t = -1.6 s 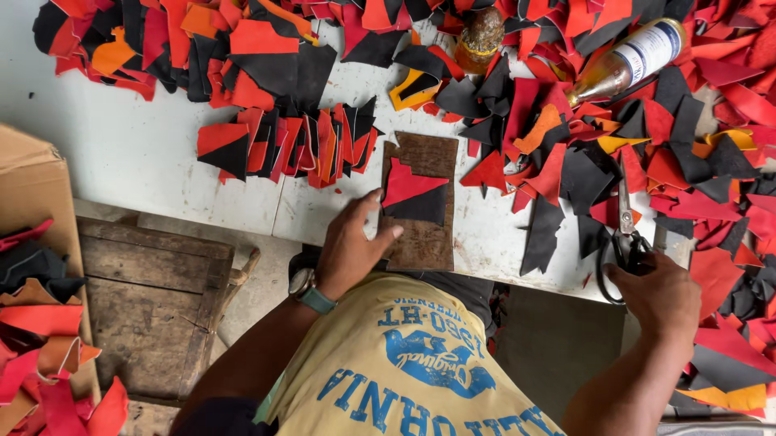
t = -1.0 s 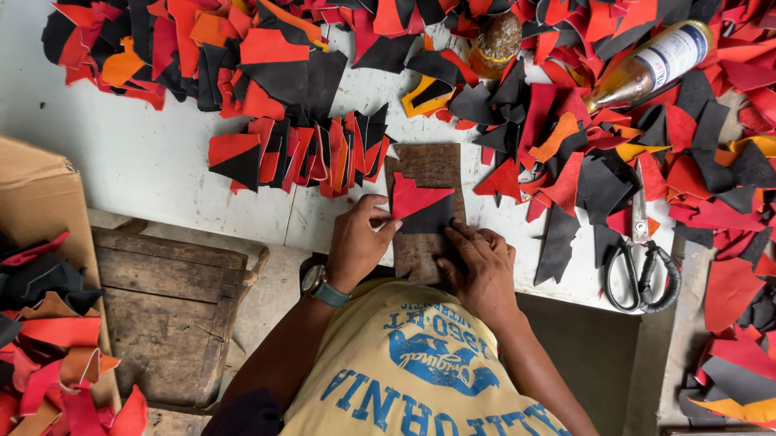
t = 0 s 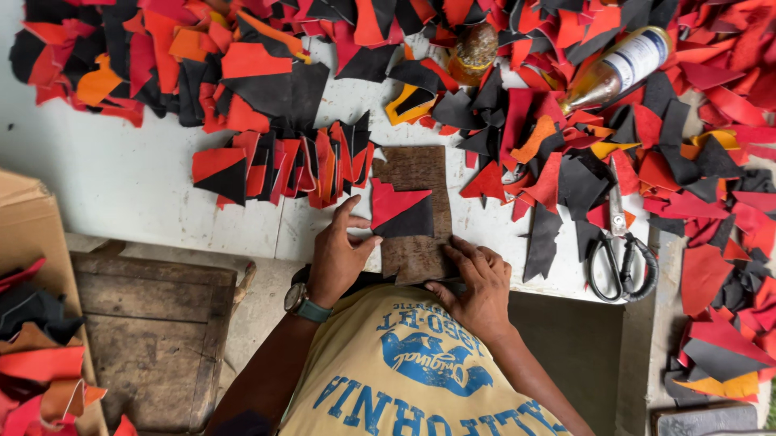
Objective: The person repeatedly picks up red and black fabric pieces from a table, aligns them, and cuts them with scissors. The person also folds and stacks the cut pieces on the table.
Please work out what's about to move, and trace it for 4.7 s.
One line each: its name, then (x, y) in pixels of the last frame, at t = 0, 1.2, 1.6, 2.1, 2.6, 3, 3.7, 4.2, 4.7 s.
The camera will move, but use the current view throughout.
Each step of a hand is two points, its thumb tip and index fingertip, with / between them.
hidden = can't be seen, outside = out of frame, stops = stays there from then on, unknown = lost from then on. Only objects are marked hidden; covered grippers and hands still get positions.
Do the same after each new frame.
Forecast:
red and black leather patch: (401, 210) (401, 210) (401, 210) (401, 210) (401, 210) (401, 210) (401, 210) (408, 189) (409, 188)
black leather scrap: (580, 183) (580, 183) (580, 183) (580, 183) (612, 173) (593, 179) (545, 179) (453, 206) (451, 206)
left hand: (379, 240)/(356, 195) (368, 227)/(361, 210) (367, 229)/(362, 214) (372, 233)/(368, 218) (376, 231)/(371, 216) (371, 229)/(366, 213) (370, 230)/(366, 215) (420, 224)/(430, 206) (414, 219)/(426, 203)
right hand: (427, 286)/(446, 247) (527, 220)/(538, 209) (643, 217)/(648, 216) (576, 228)/(595, 221) (615, 185)/(616, 190) (599, 194)/(604, 189) (568, 194)/(562, 191) (474, 218)/(478, 212) (470, 212)/(472, 206)

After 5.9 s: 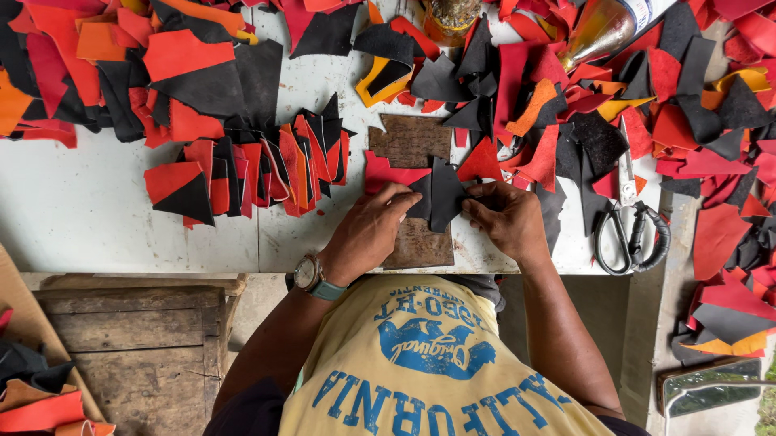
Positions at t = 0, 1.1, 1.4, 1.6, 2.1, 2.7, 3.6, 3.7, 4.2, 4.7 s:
red and black leather patch: (399, 180) (416, 206) (409, 206) (411, 207) (409, 186) (419, 193) (394, 264) (331, 281) (193, 195) (176, 194)
black leather scrap: (444, 193) (445, 195) (450, 198) (451, 198) (451, 191) (450, 196) (420, 246) (360, 280) hidden hidden
left hand: (399, 218)/(416, 195) (422, 192)/(429, 190) (399, 184)/(435, 192) (405, 188)/(439, 191) (395, 163)/(431, 128) (419, 197)/(414, 161) (400, 253)/(391, 226) (335, 275)/(332, 235) (195, 168)/(182, 156) outside
right hand: (467, 202)/(470, 195) (464, 205)/(472, 192) (485, 194)/(485, 192) (491, 193)/(488, 191) (484, 189)/(486, 181) (439, 236)/(470, 183) (445, 264)/(432, 242) (440, 274)/(433, 245) (455, 242)/(451, 227) (453, 228)/(451, 215)

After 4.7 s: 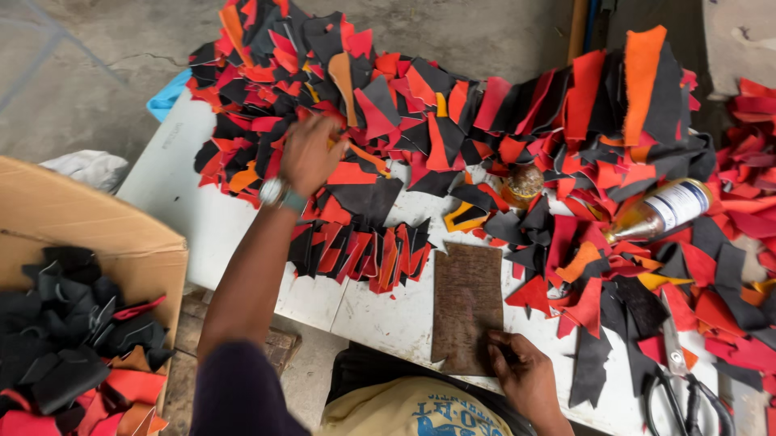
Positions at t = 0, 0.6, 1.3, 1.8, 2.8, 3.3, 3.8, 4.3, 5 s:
black-handled scissors: (677, 363) (680, 375) (686, 388) outside outside outside (648, 426) (661, 398) (570, 407)
red and grey leather patch: (377, 107) (391, 120) (459, 303) (460, 307) (470, 315) (538, 318) (533, 350) (544, 345) (558, 293)
left hand: (347, 142)/(337, 126) (388, 121)/(381, 109) (468, 303)/(482, 281) (466, 304)/(465, 288) (485, 318)/(481, 309) (530, 324)/(528, 305) (523, 359)/(523, 342) (529, 409)/(519, 334) (584, 355)/(590, 317)
right hand: (493, 350)/(493, 339) (664, 423)/(701, 408) outside outside outside outside (563, 411)/(583, 404) (577, 391)/(599, 382) (534, 420)/(536, 422)

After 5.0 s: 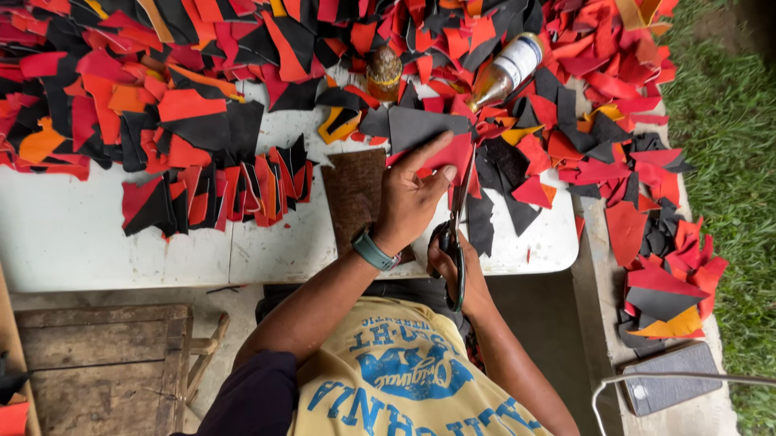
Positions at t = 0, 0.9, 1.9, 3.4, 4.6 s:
black-handled scissors: (455, 224) (446, 248) (520, 227) (523, 195) (523, 195)
red and grey leather patch: (429, 139) (429, 159) (391, 190) (338, 195) (338, 194)
left hand: (452, 170)/(449, 134) (455, 193)/(451, 159) (429, 225)/(408, 187) (335, 222)/(318, 185) (331, 241)/(328, 235)
right hand: (430, 249)/(436, 253) (426, 262)/(432, 273) (500, 243)/(518, 254) (359, 229)/(362, 199) (457, 245)/(460, 240)

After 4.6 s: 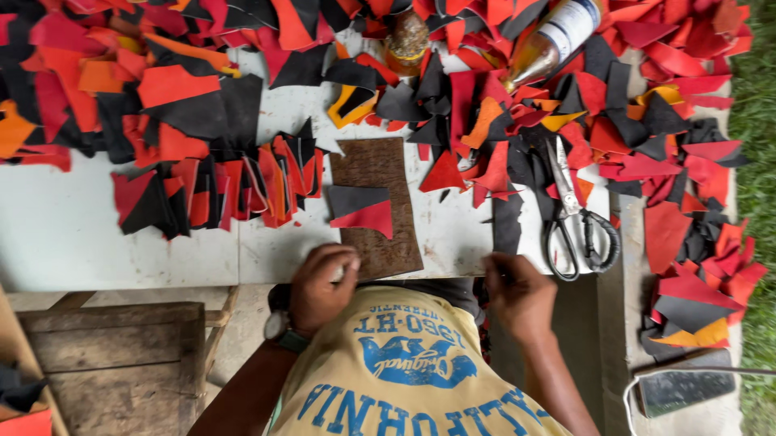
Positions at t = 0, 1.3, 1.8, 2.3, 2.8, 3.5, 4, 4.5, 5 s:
red leather scrap: hidden (599, 166) (590, 103) (441, 186) (437, 208) (412, 205) stops
left hand: (353, 262)/(350, 256) (398, 259)/(390, 212) (400, 259)/(392, 211) (399, 261)/(380, 213) (386, 253)/(366, 213) (374, 241)/(368, 211) (373, 241)/(371, 216) stops
right hand: (487, 264)/(491, 258) (591, 162)/(604, 160) (618, 116)/(623, 117) (463, 204)/(473, 179) (442, 204)/(445, 186) (420, 203)/(432, 191) stops

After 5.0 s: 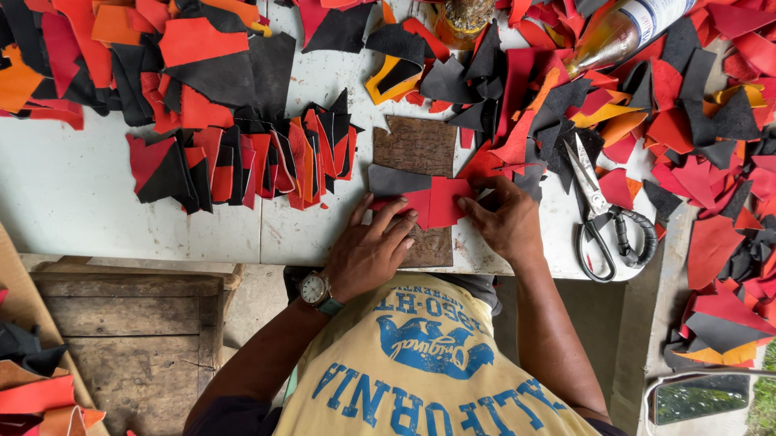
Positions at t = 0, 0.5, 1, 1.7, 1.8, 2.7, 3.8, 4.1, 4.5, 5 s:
red and grey leather patch: (401, 193) (400, 192) (400, 192) (410, 191) (410, 191) (415, 201) stops
red leather scrap: (451, 201) (451, 200) (451, 200) (451, 201) (451, 201) (494, 211) (450, 207) (443, 217) (434, 216) (447, 207)
left hand: (410, 243)/(414, 215) (371, 227)/(354, 184) (392, 230)/(394, 208) (410, 219)/(416, 208) (407, 219)/(414, 203) (403, 203)/(418, 177) (402, 214)/(416, 187) (403, 226)/(417, 190) (403, 227)/(418, 190) (409, 228)/(421, 187)
right hand: (463, 201)/(476, 190) (473, 226)/(480, 218) (481, 226)/(484, 218) (475, 200)/(484, 186) (474, 202)/(484, 186) (502, 218)/(511, 180) (464, 189)/(459, 173) (461, 193)/(461, 179) (451, 211)/(457, 183) (463, 200)/(469, 186)

